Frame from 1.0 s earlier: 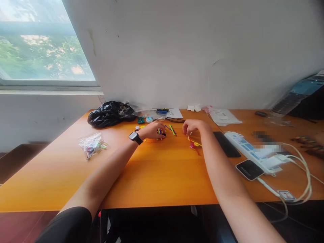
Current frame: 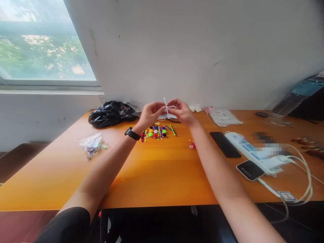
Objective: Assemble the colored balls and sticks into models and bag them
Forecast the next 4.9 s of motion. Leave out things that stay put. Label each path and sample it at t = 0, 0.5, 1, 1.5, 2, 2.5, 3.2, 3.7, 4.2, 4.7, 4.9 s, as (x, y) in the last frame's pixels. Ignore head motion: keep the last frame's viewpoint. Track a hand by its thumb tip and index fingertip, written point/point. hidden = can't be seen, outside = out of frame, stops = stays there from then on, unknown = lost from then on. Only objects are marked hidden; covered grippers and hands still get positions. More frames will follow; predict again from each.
white plastic stick: (166, 107) (166, 110) (166, 115) (170, 120) (174, 125) (178, 131) stops
white ball piece: (168, 109) (163, 112) (163, 114) (165, 120) hidden hidden (168, 129) stops
red plastic stick: (191, 144) (191, 144) (191, 144) (191, 144) (191, 144) (191, 144) (194, 140) (174, 112) (166, 108) (170, 119) (171, 120)
red ball piece: (192, 146) (192, 146) (192, 146) (192, 146) (192, 146) (192, 146) (193, 138) (172, 113) (165, 110) (168, 118) (167, 121)
left hand: (167, 108)/(167, 106) (167, 113)/(168, 109) (167, 116)/(167, 114) (169, 123)/(169, 121) (171, 130)/(172, 129) (170, 133)/(171, 135) (170, 117)/(172, 116) (174, 119)/(173, 117) (171, 112)/(170, 110) (173, 121)/(173, 120) (173, 123)/(172, 123)
right hand: (168, 109)/(169, 105) (164, 110)/(165, 112) (166, 115)/(166, 114) (170, 121)/(173, 123) (174, 131)/(173, 127) (183, 135)/(184, 131) (188, 135)/(191, 135) (170, 109)/(175, 112) (168, 111)/(169, 109) (169, 120)/(172, 121) (168, 121)/(173, 122)

